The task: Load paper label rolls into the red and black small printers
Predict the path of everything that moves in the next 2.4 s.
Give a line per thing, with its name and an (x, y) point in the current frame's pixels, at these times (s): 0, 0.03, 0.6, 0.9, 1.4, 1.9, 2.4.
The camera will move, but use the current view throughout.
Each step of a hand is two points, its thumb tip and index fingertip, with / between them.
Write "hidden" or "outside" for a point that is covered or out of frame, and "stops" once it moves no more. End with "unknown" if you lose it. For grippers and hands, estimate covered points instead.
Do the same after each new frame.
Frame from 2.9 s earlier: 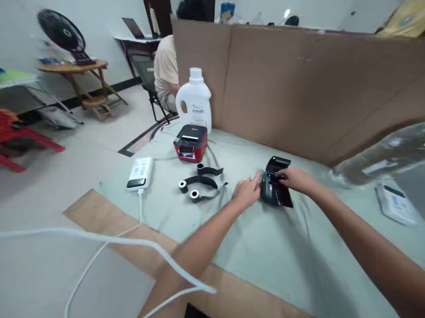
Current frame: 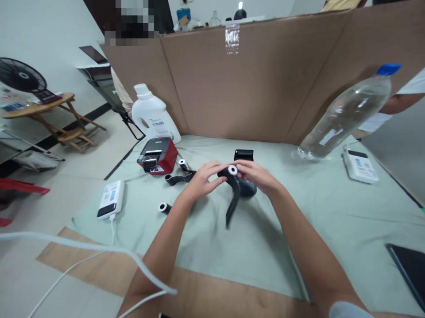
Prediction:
black paper label roll: (230, 172) (232, 173) (246, 164) (244, 168) (244, 170) hidden hidden
left hand: (227, 178)/(234, 168) (227, 178)/(234, 168) (243, 191)/(234, 169) (243, 194)/(241, 178) (239, 191)/(237, 182) (237, 196)/(240, 190) (235, 202)/(236, 199)
right hand: (234, 167)/(229, 171) (234, 168)/(230, 170) (250, 167)/(248, 162) (246, 170)/(244, 166) (249, 172)/(249, 164) (249, 170)/(245, 165) (245, 173)/(243, 165)

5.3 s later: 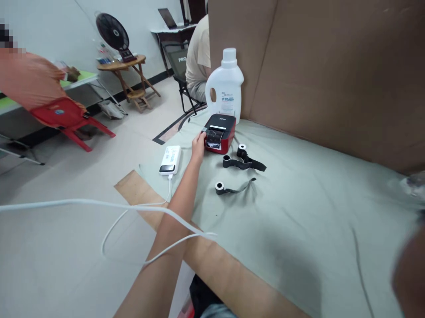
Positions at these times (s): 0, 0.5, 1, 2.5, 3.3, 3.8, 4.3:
red printer with black lid: (220, 133) (217, 133) (235, 109) (336, 191) (311, 188) stops
black paper label roll: hidden hidden hidden (332, 191) (326, 183) (265, 132) (213, 153)

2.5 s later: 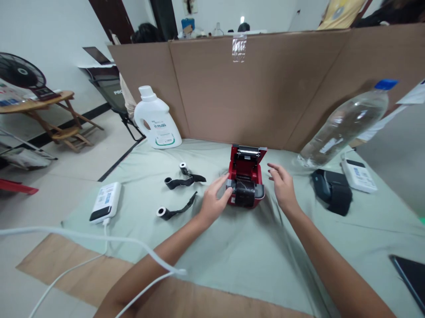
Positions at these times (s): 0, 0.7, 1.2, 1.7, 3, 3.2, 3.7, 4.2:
black paper label roll: (163, 213) (163, 213) (163, 213) (163, 213) (163, 213) (163, 213) (163, 213) (125, 214)
black paper label roll: (244, 182) (245, 176) (173, 152) (148, 180) (159, 180) stops
left hand: (230, 187)/(231, 173) (242, 181)/(249, 178) (176, 154)/(170, 145) (156, 179)/(149, 184) (167, 182)/(169, 171) (169, 183)/(169, 175) (157, 189)/(154, 175) (131, 199)/(151, 193)
right hand: (271, 168)/(266, 164) (269, 160)/(260, 156) (267, 161)/(259, 158) (264, 161)/(259, 159) stops

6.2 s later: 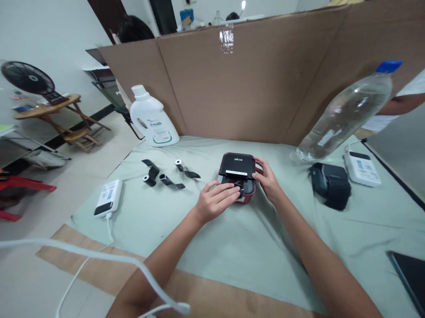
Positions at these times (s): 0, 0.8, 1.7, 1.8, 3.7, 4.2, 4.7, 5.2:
red printer with black lid: (237, 177) (238, 179) (238, 178) (238, 178) (164, 153) stops
black paper label roll: (179, 165) (179, 165) (162, 168) (149, 186) (153, 203) stops
black paper label roll: (149, 180) (149, 180) (149, 180) (149, 180) (149, 180) (139, 180) (134, 202) (133, 203)
left hand: (233, 197)/(240, 198) (221, 171)/(224, 166) (164, 170)/(165, 163) (151, 188)/(153, 180) (142, 150)/(144, 146) (147, 182)/(146, 181) (145, 200)/(140, 195) (144, 199)/(132, 191)
right hand: (251, 174)/(253, 159) (250, 176)/(250, 157) (253, 173)/(252, 160) (254, 173)/(252, 160) (173, 162)/(179, 143) (305, 169)/(322, 157) (311, 177)/(344, 171) (309, 177)/(346, 169)

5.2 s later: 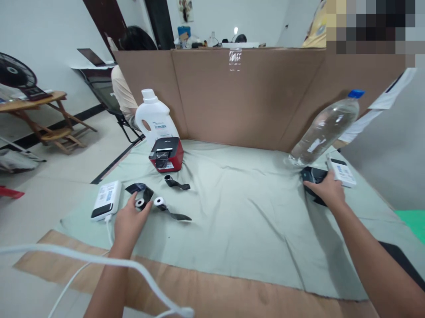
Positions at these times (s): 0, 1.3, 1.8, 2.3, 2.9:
small black printer: (316, 182) (248, 204) stops
left hand: (150, 200)/(136, 191) (234, 193)/(235, 200) stops
right hand: (303, 179)/(332, 172) (256, 193)/(257, 185) (264, 195)/(257, 188) stops

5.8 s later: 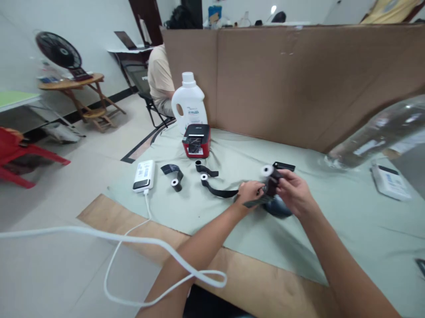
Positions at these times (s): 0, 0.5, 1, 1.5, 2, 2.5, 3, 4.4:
small black printer: (279, 200) (279, 200) (279, 200) (284, 190) (288, 195) (283, 193) (290, 185) (359, 190)
black paper label roll: (270, 178) (279, 184) (278, 186) (281, 187) hidden hidden hidden hidden
left hand: (261, 188)/(265, 187) (265, 190)/(273, 186) (265, 194)/(275, 190) (275, 204)/(283, 200) (275, 213)/(282, 212) (276, 214)/(283, 213) (281, 229)/(283, 221) (205, 138)/(206, 132)
right hand: (276, 177)/(272, 173) (286, 185)/(284, 180) (284, 187)/(282, 182) (288, 172)/(291, 164) (287, 188)/(288, 180) (276, 187)/(281, 182) (269, 192)/(276, 173) (220, 156)/(220, 144)

